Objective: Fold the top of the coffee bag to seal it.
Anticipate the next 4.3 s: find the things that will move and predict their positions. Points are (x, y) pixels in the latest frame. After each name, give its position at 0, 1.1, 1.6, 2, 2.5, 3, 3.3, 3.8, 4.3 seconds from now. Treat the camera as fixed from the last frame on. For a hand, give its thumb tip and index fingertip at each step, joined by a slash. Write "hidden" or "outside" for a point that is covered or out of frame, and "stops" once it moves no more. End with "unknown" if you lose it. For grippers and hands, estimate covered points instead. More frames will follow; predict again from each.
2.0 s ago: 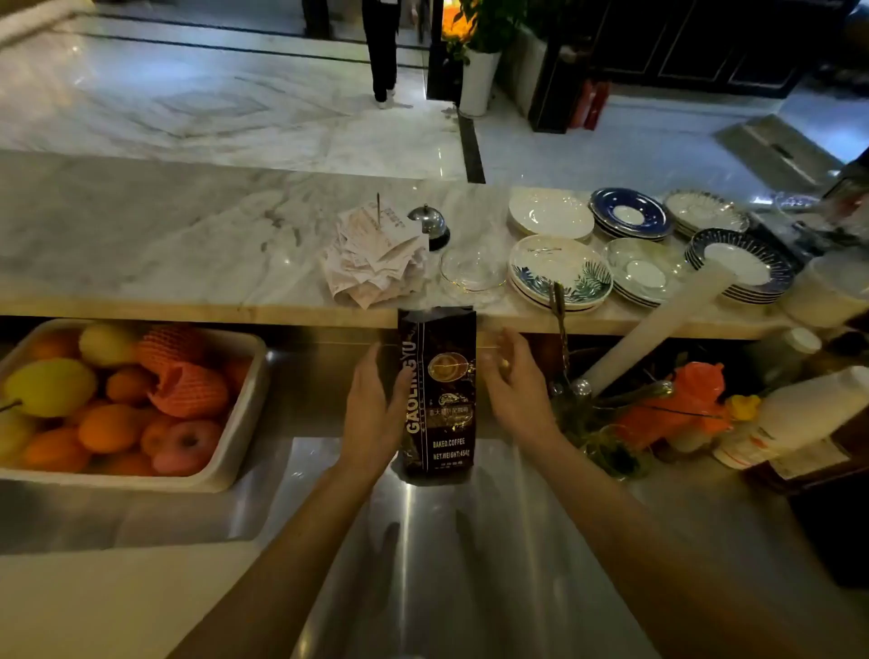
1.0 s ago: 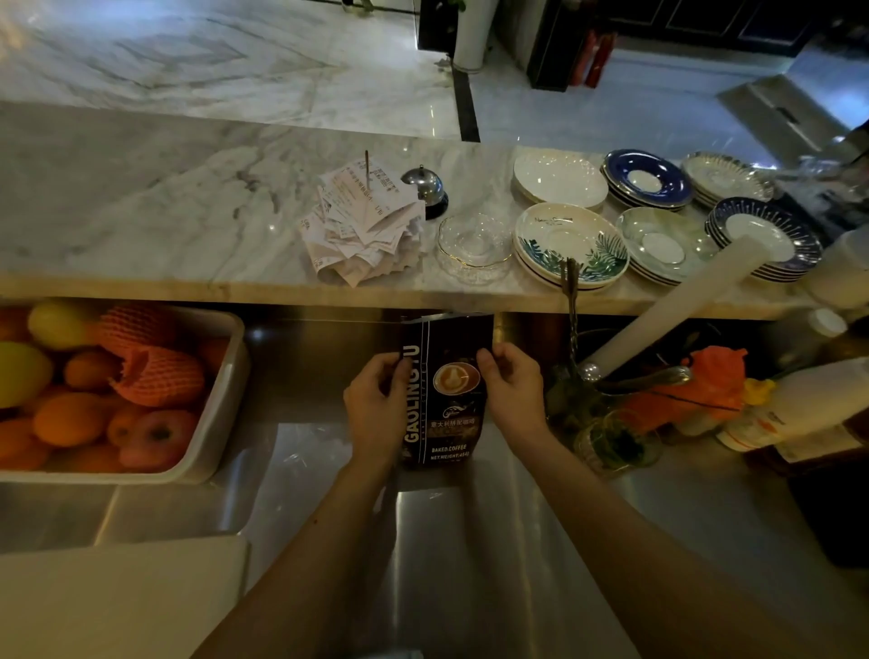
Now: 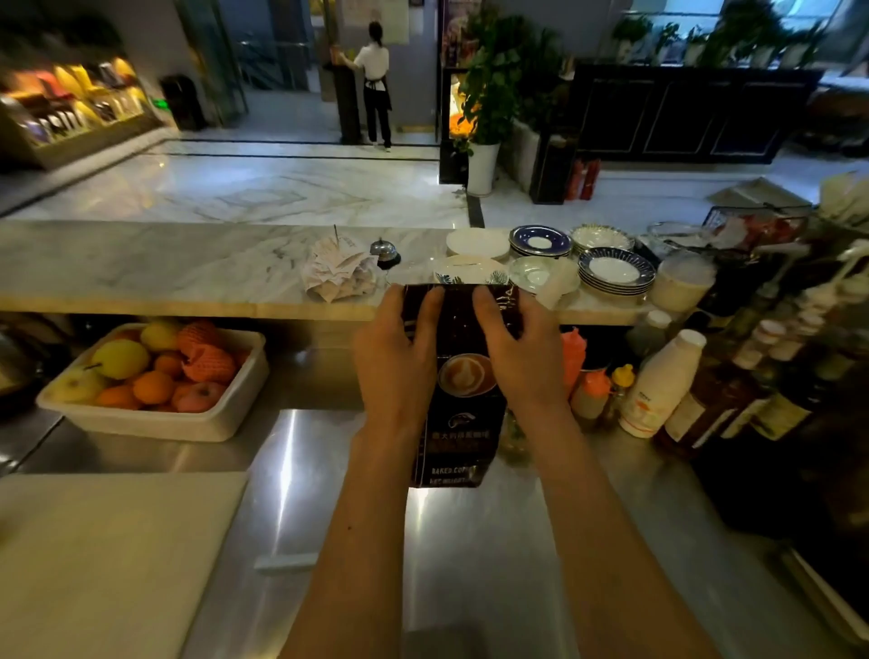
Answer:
dark brown coffee bag: (459, 385) (423, 453) (405, 436) (391, 441) (376, 455) (387, 409) (389, 397) (375, 392) (423, 431)
left hand: (435, 289)/(433, 299) (385, 324)/(411, 346) (332, 287)/(369, 344) (346, 273)/(364, 298) (319, 275)/(344, 337) (361, 289)/(375, 272) (349, 279)/(374, 274) (340, 274)/(362, 262) (329, 324)/(359, 318)
right hand: (478, 289)/(475, 297) (523, 265)/(495, 309) (459, 287)/(432, 316) (421, 277)/(419, 278) (444, 260)/(428, 298) (460, 222)/(443, 244) (422, 265)/(414, 246) (445, 330)/(436, 280) (498, 333)/(484, 317)

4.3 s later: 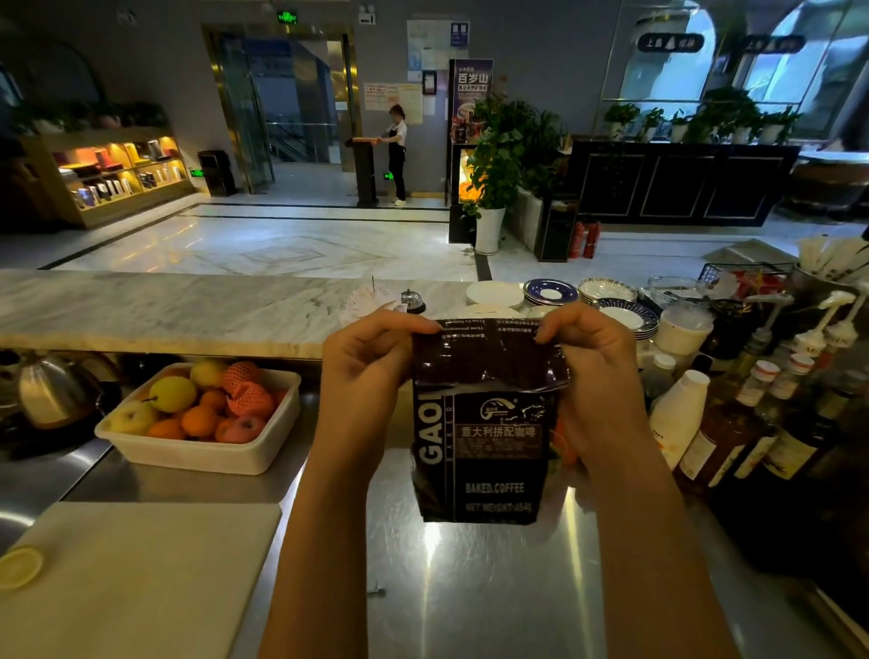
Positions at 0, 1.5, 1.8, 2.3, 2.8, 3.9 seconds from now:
dark brown coffee bag: (485, 419) (487, 404) (488, 400) (493, 400) (477, 375) (493, 386)
left hand: (409, 343)/(438, 335) (468, 303)/(477, 319) (463, 295)/(478, 311) (441, 284)/(466, 335) (447, 301)/(463, 303) (454, 345)/(464, 331)
right hand: (534, 353)/(529, 335) (501, 303)/(509, 312) (509, 287)/(516, 309) (541, 278)/(526, 299) (523, 299)/(511, 289) (527, 338)/(523, 320)

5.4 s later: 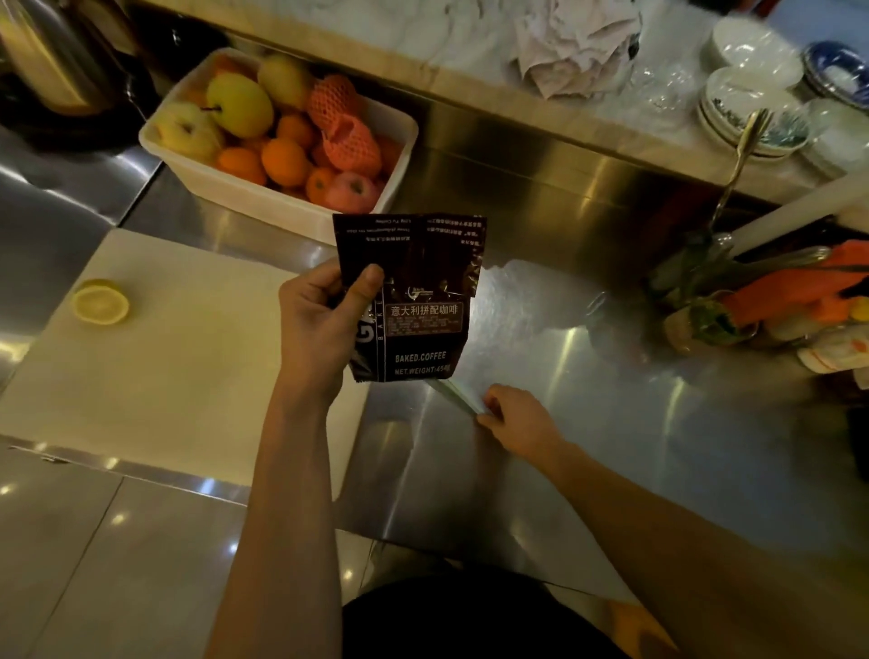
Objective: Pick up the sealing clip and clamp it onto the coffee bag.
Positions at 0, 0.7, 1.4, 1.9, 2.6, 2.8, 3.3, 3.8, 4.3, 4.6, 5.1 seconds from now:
dark brown coffee bag: (411, 298) (505, 314) (695, 386) (693, 369) (680, 367) (677, 372) (648, 386) (717, 376) (775, 376) (784, 383) (765, 376)
light blue sealing clip: (459, 398) (567, 382) (655, 400) (657, 405) (664, 403) (673, 389) (759, 370) (792, 339) (813, 325) (788, 321) (792, 325)
left hand: (379, 270)/(388, 257) (478, 282)/(487, 273) (674, 358)/(681, 347) (670, 336)/(689, 323) (664, 333)/(664, 317) (663, 339)/(659, 322) (632, 354)/(634, 337) (688, 336)/(733, 317) (799, 382)/(780, 337) (783, 367)/(806, 336) (756, 349)/(781, 323)
right hand: (482, 413)/(488, 408) (566, 402)/(572, 405) (672, 427)/(672, 425) (663, 438)/(666, 419) (662, 435)/(665, 414) (669, 427)/(690, 387) (751, 387)/(785, 351) (835, 353)/(865, 328) (867, 338)/outside (848, 341)/outside outside

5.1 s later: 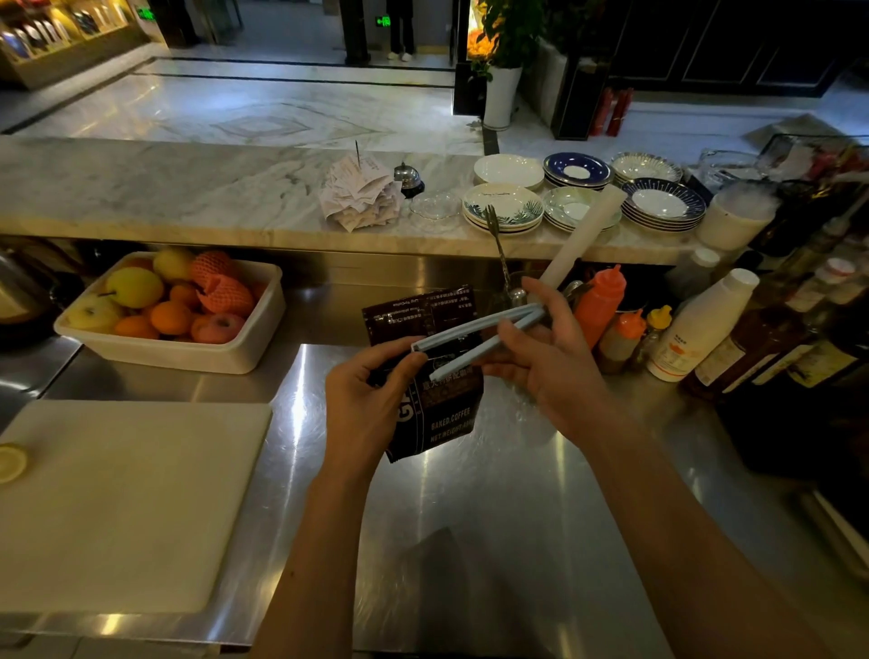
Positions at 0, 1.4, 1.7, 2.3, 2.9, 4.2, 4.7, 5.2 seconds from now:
dark brown coffee bag: (428, 374) (444, 370) (459, 369) (465, 352) (475, 344) (327, 365) (290, 369) (273, 386)
light blue sealing clip: (481, 337) (505, 313) (459, 342) (455, 304) (464, 300) (315, 319) (279, 321) (244, 327)
left hand: (415, 356)/(418, 334) (421, 353)/(435, 337) (435, 357)/(451, 337) (443, 328)/(414, 299) (435, 299)/(431, 288) (261, 310)/(284, 306) (230, 321)/(247, 297) (236, 357)/(237, 339)
right hand: (502, 326)/(514, 285) (533, 307)/(536, 297) (495, 312)/(501, 300) (505, 284)/(508, 295) (510, 289)/(514, 297) (375, 300)/(374, 319) (332, 302)/(340, 316) (289, 314)/(294, 317)

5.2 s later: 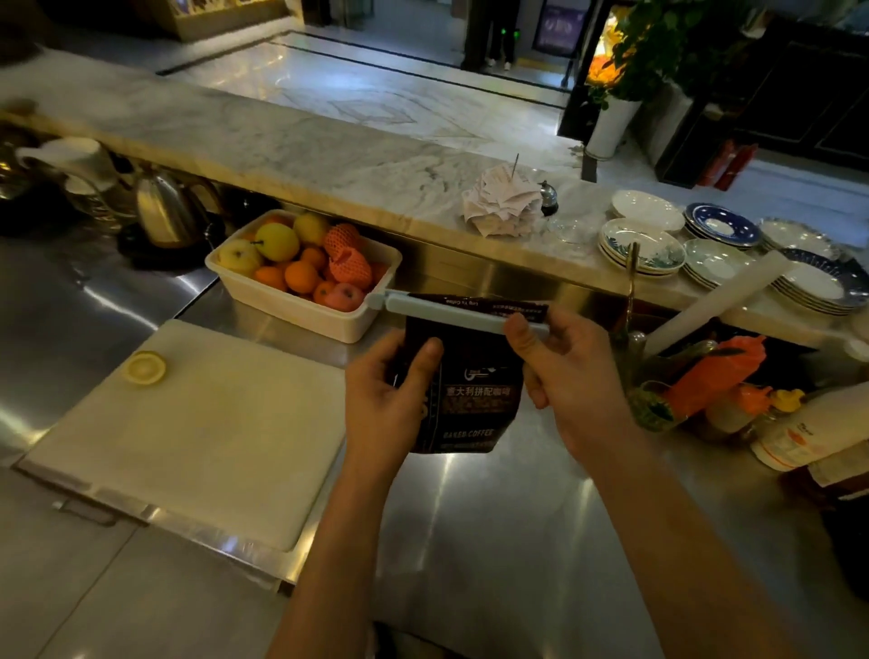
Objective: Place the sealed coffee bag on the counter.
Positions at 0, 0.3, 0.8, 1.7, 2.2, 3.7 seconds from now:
dark brown coffee bag: (467, 376) (478, 418) hidden hidden hidden hidden
light blue sealing clip: (459, 317) (458, 346) hidden hidden hidden hidden
left hand: (434, 340)/(439, 324) (421, 385)/(430, 371) unknown
right hand: (511, 317)/(501, 318) (506, 363)/(484, 332) unknown

